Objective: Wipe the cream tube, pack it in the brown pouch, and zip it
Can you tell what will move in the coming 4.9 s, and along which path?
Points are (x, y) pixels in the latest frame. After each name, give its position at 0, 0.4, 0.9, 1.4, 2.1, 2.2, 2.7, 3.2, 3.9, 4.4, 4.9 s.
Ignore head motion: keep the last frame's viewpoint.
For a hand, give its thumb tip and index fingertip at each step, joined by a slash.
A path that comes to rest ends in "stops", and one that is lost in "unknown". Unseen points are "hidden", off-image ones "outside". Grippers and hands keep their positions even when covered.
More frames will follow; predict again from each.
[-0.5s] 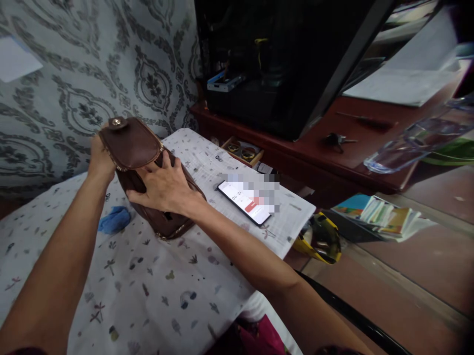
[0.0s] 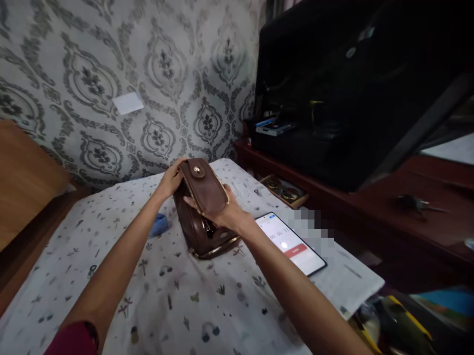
brown leather pouch: (206, 210) (205, 211) (201, 211) (197, 212) (201, 212) (202, 212) (203, 211) (205, 211) (198, 211) stops
left hand: (189, 166)/(193, 162) (187, 172)/(195, 166) (181, 176)/(186, 164) (214, 239)/(184, 199) (171, 182)/(165, 173) (175, 178)/(171, 170) (188, 176)/(181, 168) (187, 177)/(181, 169) (186, 177)/(181, 170) (176, 186)/(174, 175) (170, 175)/(175, 175)

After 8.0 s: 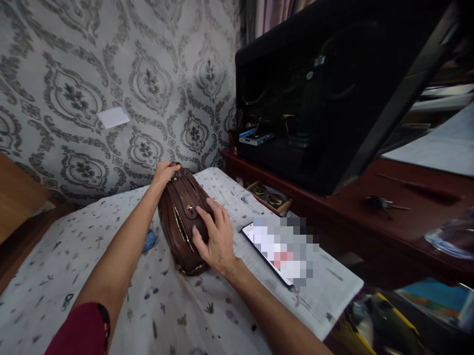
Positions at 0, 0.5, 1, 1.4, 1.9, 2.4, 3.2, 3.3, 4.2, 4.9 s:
left hand: (181, 167)/(179, 171) (170, 178)/(165, 179) (169, 174)/(166, 179) (183, 173)/(179, 175) (185, 171)/(178, 174) (174, 174)/(170, 176) (165, 174)/(165, 180) (165, 174)/(165, 180) (186, 173)/(180, 176) (174, 181)/(169, 178)
right hand: (196, 226)/(194, 209) (193, 227)/(195, 209) (189, 229)/(195, 208) (189, 229)/(195, 210) (189, 230)/(193, 210) (190, 230)/(192, 208) (187, 233)/(188, 213) stops

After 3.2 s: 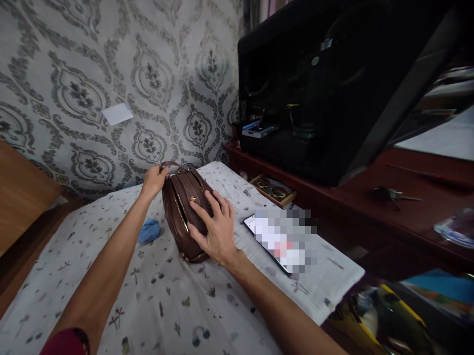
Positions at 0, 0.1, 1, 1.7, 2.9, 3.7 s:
left hand: (168, 168)/(168, 174) (168, 168)/(169, 174) (189, 166)/(183, 170) (177, 174)/(172, 171) (191, 169)/(187, 174) (179, 179)/(173, 176)

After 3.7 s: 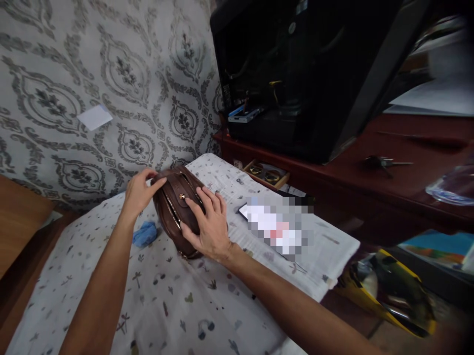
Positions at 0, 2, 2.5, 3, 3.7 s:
left hand: (165, 178)/(160, 176) (173, 186)/(168, 179) unknown
right hand: (182, 222)/(185, 199) (178, 227)/(180, 206) (180, 225)/(179, 207) (179, 225)/(180, 206) (188, 220)/(189, 203)

